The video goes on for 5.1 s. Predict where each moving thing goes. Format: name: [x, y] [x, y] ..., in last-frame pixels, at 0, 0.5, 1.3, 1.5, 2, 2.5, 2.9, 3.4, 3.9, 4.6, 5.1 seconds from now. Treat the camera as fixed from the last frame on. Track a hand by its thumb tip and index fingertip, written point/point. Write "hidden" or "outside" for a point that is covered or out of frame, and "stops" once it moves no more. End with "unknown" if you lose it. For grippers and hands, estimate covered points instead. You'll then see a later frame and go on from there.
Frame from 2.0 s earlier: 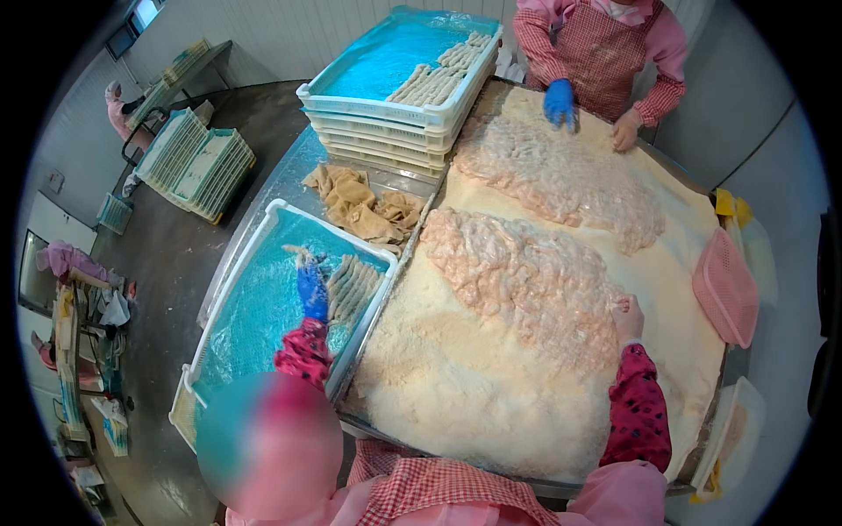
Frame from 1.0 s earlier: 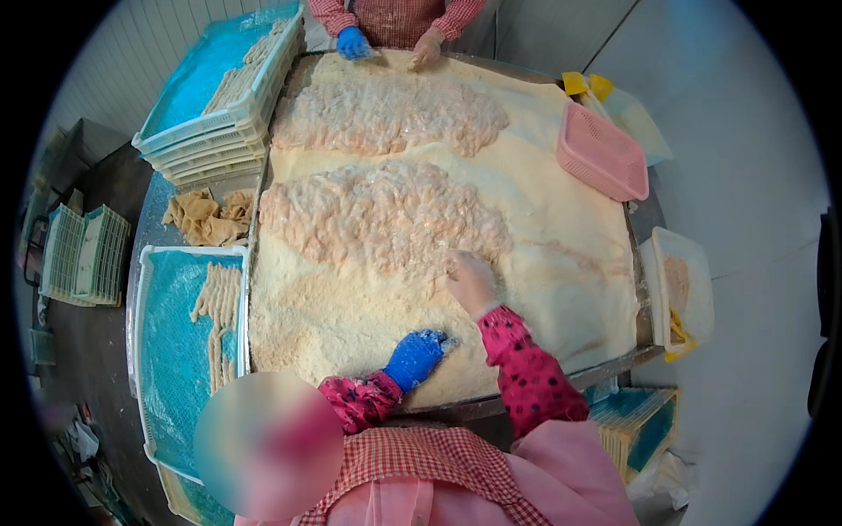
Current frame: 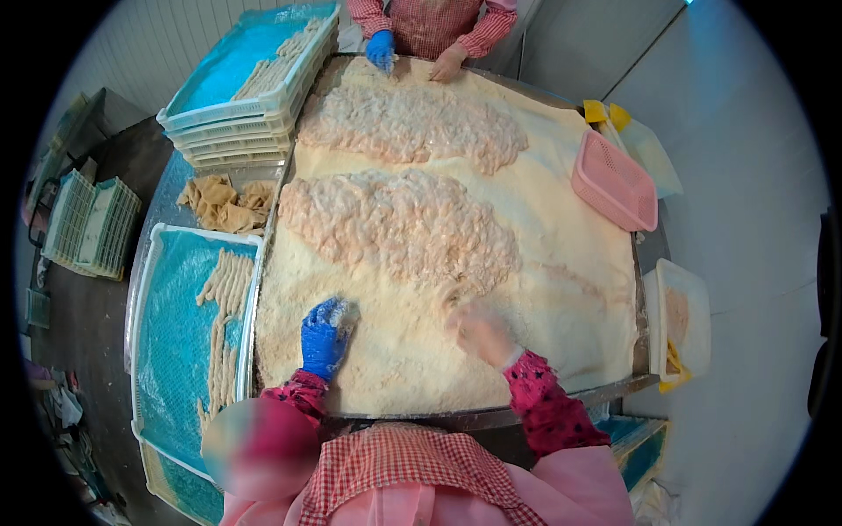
breaded chicken strip: [450, 316] [446, 333] [424, 342] [418, 344] [402, 350] [423, 340] [413, 334] [384, 363] [183, 331] [205, 424] [205, 424]
left hand: [347, 329]/[347, 306] [393, 341]/[390, 315] [399, 344]/[402, 327] [387, 327]/[397, 328] [377, 337]/[402, 334] [369, 380]/[367, 354] [369, 372]/[367, 355] [374, 345]/[395, 334] [197, 357]/[195, 345] [205, 397]/[203, 386] [388, 357]/[399, 344]
right hand: [463, 324]/[459, 313] [472, 336]/[482, 311] [461, 340]/[457, 316] [463, 327]/[465, 302] [395, 340]/[403, 306] [462, 368]/[457, 343] [435, 331]/[436, 317] [428, 348]/[417, 335] [434, 340]/[424, 325] [435, 321]/[427, 299] [450, 332]/[448, 322]

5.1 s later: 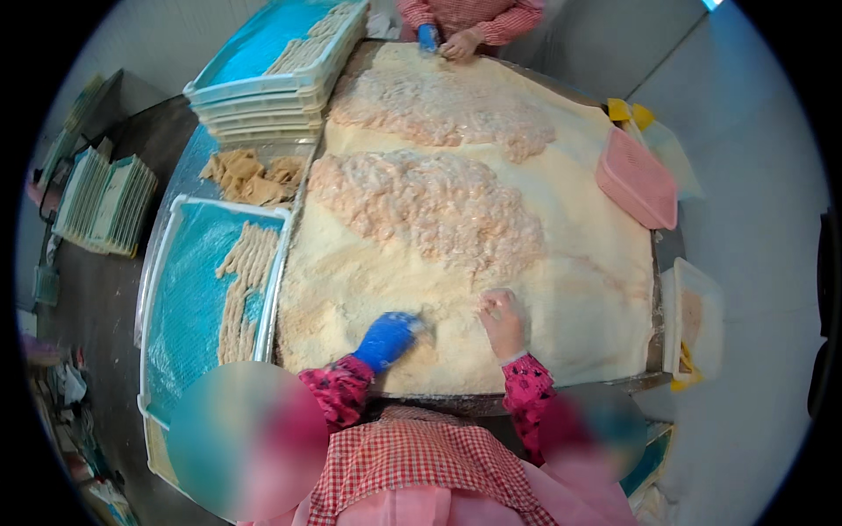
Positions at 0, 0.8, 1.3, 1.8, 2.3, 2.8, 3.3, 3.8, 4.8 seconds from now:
breaded chicken strip: [476, 300] [439, 335] [412, 312] [209, 238] [229, 250] stops
breaded chicken strip: hidden hidden hidden [455, 192] [426, 281] [419, 304] [412, 329] [438, 331] [424, 327]
left hand: [410, 338]/[421, 325] [398, 320]/[413, 290] [396, 310]/[405, 290] [204, 231]/[215, 226] [253, 251]/[262, 239] [403, 325]/[413, 309] [396, 306]/[418, 302] [392, 307]/[410, 290] [404, 311]/[421, 300]
right hand: [474, 314]/[473, 303] [426, 335]/[418, 307] [401, 322]/[388, 290] [459, 191]/[459, 182] [431, 293]/[428, 283] [484, 319]/[481, 303] [453, 318]/[451, 304] [414, 324]/[414, 292] [415, 322]/[410, 291]

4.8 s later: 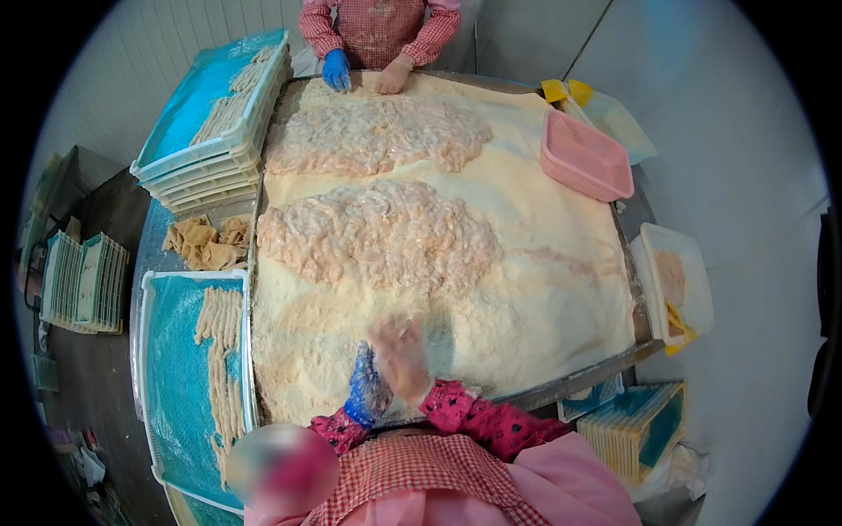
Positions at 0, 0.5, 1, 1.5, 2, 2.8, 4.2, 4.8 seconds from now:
breaded chicken strip: [383, 362] [366, 354] [194, 412] [203, 430] [215, 463] [215, 463] hidden hidden
breaded chicken strip: hidden hidden [482, 241] [441, 308] [412, 335] [399, 347] [174, 383] [209, 387]
breaded chicken strip: hidden hidden hidden hidden hidden hidden [398, 344] [386, 329]
left hand: [368, 347]/[385, 332] [344, 344]/[363, 331] [190, 419]/[196, 400] [211, 415]/[199, 400] [389, 342]/[391, 314] [371, 363]/[369, 350] [179, 385]/[180, 379] [370, 364]/[363, 332]
right hand: [376, 357]/[366, 329] [388, 336]/[399, 299] [483, 242]/[485, 234] [451, 331]/[449, 324] [428, 351]/[434, 325] [437, 353]/[433, 338] [415, 343]/[411, 331] [421, 361]/[421, 340]

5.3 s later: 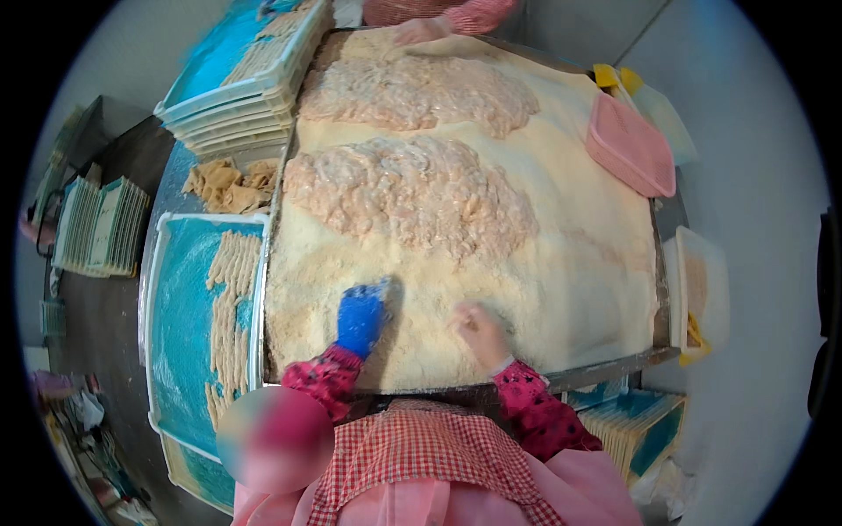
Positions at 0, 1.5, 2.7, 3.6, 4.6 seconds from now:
breaded chicken strip: hidden [485, 215] [417, 311] [391, 302] [209, 305]
left hand: [383, 309]/[379, 281] [204, 247]/[215, 240] [388, 295]/[407, 281] [364, 295]/[389, 281] [224, 311]/[218, 294]
right hand: [462, 322]/[461, 307] [483, 211]/[490, 207] [434, 327]/[432, 311] [404, 285]/[411, 247] [478, 313]/[475, 300]

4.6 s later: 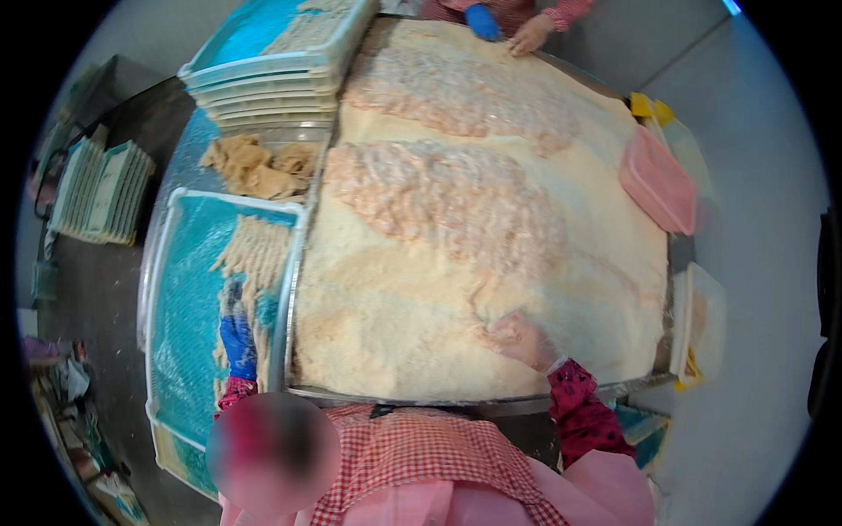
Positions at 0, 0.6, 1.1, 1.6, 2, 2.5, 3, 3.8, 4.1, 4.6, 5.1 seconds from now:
breaded chicken strip: [232, 300] [226, 334] [226, 334] hidden hidden hidden hidden hidden hidden hidden hidden
breaded chicken strip: [483, 316] [461, 319] [449, 319] [449, 342] [385, 317] [208, 339] [216, 335] [216, 335] [216, 335] [216, 335] hidden
breaded chicken strip: hidden hidden hidden hidden hidden [516, 220] [482, 296] [484, 319] [467, 322] [434, 329] [421, 332]
left hand: [246, 305]/[238, 285] [386, 295]/[375, 266] [406, 338]/[413, 311] [436, 323]/[446, 307] [362, 300]/[383, 287] [195, 324]/[199, 314] [208, 322]/[197, 304] [402, 308]/[416, 304] [428, 322]/[423, 304] [424, 322]/[431, 308] [396, 302]/[410, 287]
right hand: [511, 332]/[508, 319] [487, 334]/[488, 322] [517, 306]/[514, 297] [438, 336]/[438, 301] [502, 231]/[508, 217] [514, 218]/[517, 211] [489, 287]/[482, 276] [502, 327]/[502, 314] [496, 321]/[493, 306] [480, 325]/[478, 306] [478, 246]/[479, 229]

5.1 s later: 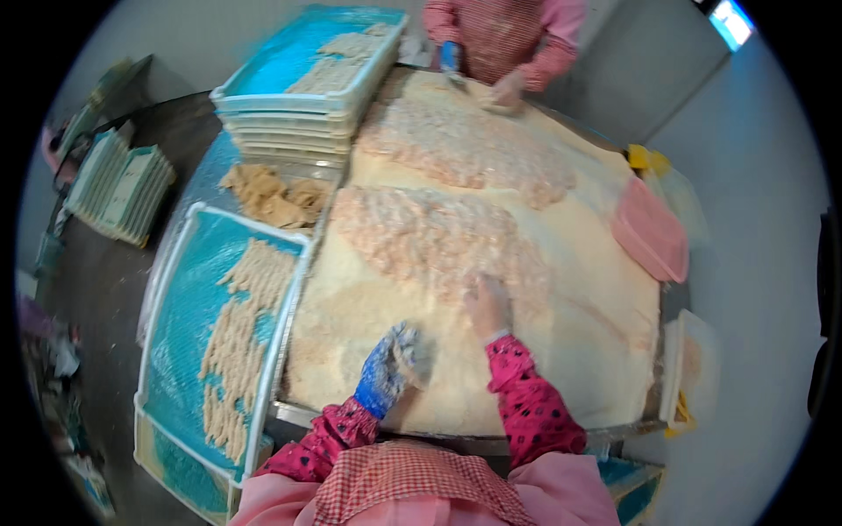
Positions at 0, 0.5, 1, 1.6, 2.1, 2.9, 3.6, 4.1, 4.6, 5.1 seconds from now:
breaded chicken strip: [407, 362] [213, 316] [215, 294] [219, 289] [221, 289] [220, 312] [220, 312] hidden hidden hidden
breaded chicken strip: hidden [442, 272] [459, 281] [460, 284] [459, 286] [461, 286] [456, 330] [441, 358] [463, 351] [398, 348]
left hand: [388, 334]/[403, 323] [208, 314]/[209, 302] [224, 303]/[216, 288] [225, 303]/[216, 277] [228, 302]/[219, 284] [220, 308]/[211, 288] [421, 359]/[433, 339] [397, 368]/[399, 328] [449, 363]/[457, 344] [373, 312]/[400, 307]
right hand: [470, 291]/[472, 276] [452, 277]/[453, 266] [468, 288]/[473, 279] [471, 288]/[475, 280] [468, 291]/[471, 281] [470, 288]/[473, 281] [463, 340]/[467, 329] [480, 381]/[488, 349] [500, 367]/[500, 346] [492, 330]/[497, 312]

